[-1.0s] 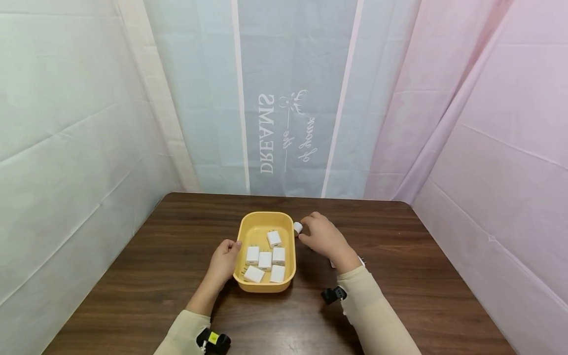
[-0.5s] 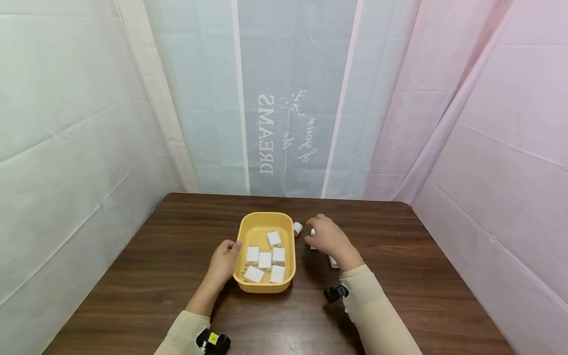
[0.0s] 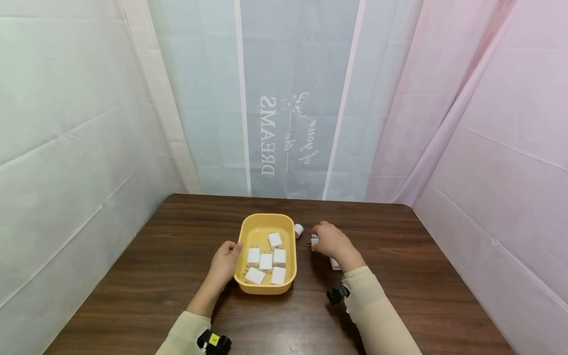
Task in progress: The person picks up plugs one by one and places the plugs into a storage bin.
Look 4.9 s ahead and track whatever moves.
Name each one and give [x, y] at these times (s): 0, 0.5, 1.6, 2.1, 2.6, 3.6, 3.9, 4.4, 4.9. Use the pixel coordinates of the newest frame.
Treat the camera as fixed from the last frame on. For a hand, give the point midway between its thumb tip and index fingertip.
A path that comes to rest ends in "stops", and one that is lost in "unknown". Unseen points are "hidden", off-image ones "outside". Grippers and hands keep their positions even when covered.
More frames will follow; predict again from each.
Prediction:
white charger plug: [315, 242] [315, 243] [314, 244] [315, 243] [314, 243] [312, 238] [310, 236] [304, 228] [295, 225]
right hand: [317, 242] [318, 245] [320, 244] [320, 244] [320, 246] [318, 241] [315, 239] [311, 231] [299, 228]

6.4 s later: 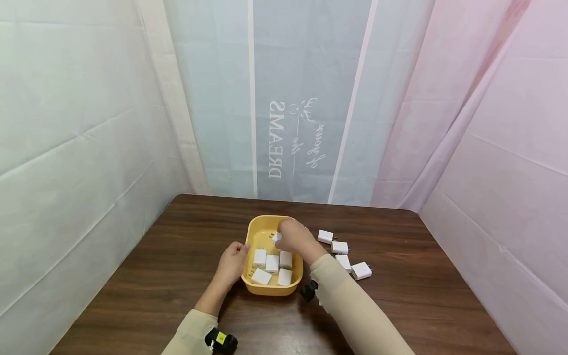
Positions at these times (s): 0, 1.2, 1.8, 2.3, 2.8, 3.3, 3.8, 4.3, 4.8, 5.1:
white charger plug: [278, 238] [266, 243] [264, 242] [263, 241] [263, 240] [264, 241] [264, 241] [265, 242] stops
right hand: [280, 241] [271, 248] [267, 248] [266, 247] [266, 246] [267, 246] [268, 246] [269, 245] [270, 239] [273, 238]

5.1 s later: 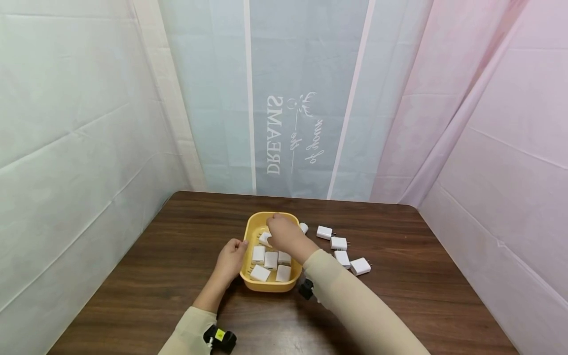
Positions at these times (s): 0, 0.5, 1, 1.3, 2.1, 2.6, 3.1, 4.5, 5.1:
right hand: [271, 235] [283, 230] [295, 223] [302, 223] [306, 227] [307, 229] [307, 229] [313, 227] [311, 222]

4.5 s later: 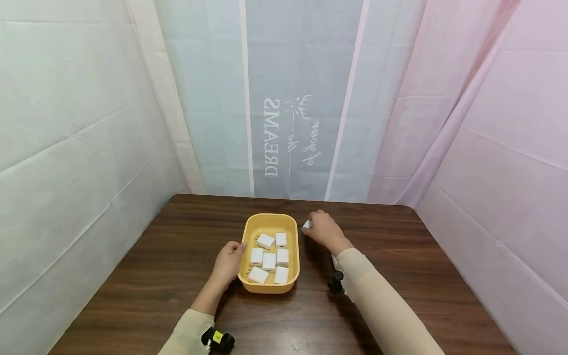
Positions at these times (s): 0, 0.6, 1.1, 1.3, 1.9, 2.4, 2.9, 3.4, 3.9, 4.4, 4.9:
white charger plug: [307, 225] [306, 221] [298, 222] [293, 223] [284, 230] [279, 236] [277, 239] [275, 240] stops
right hand: [311, 228] [308, 223] [301, 223] [297, 225] [286, 233] [281, 238] [279, 242] [276, 243] [275, 244] stops

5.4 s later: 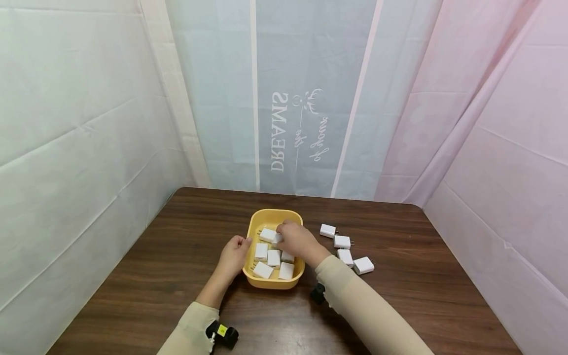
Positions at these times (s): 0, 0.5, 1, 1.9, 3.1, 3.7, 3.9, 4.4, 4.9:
right hand: [279, 243] [283, 237] [285, 238] [300, 232] [330, 227] stops

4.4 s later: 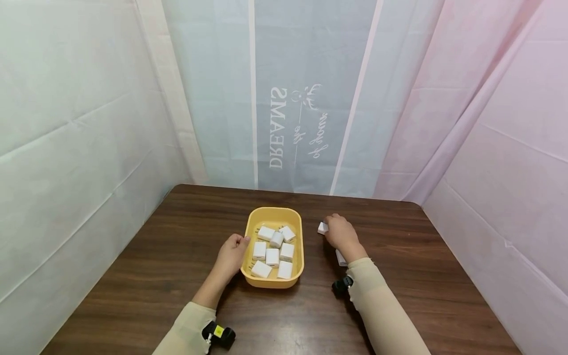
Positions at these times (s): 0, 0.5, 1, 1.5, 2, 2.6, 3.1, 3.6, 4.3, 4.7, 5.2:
white charger plug: [323, 228] [323, 228] [320, 224] [315, 221] [312, 220] [307, 228] [297, 238] [285, 250] [278, 261] [277, 264] [275, 266]
right hand: [332, 228] [331, 229] [326, 224] [321, 222] [317, 222] [312, 231] [302, 240] [290, 253] [281, 265] [281, 268] [280, 272]

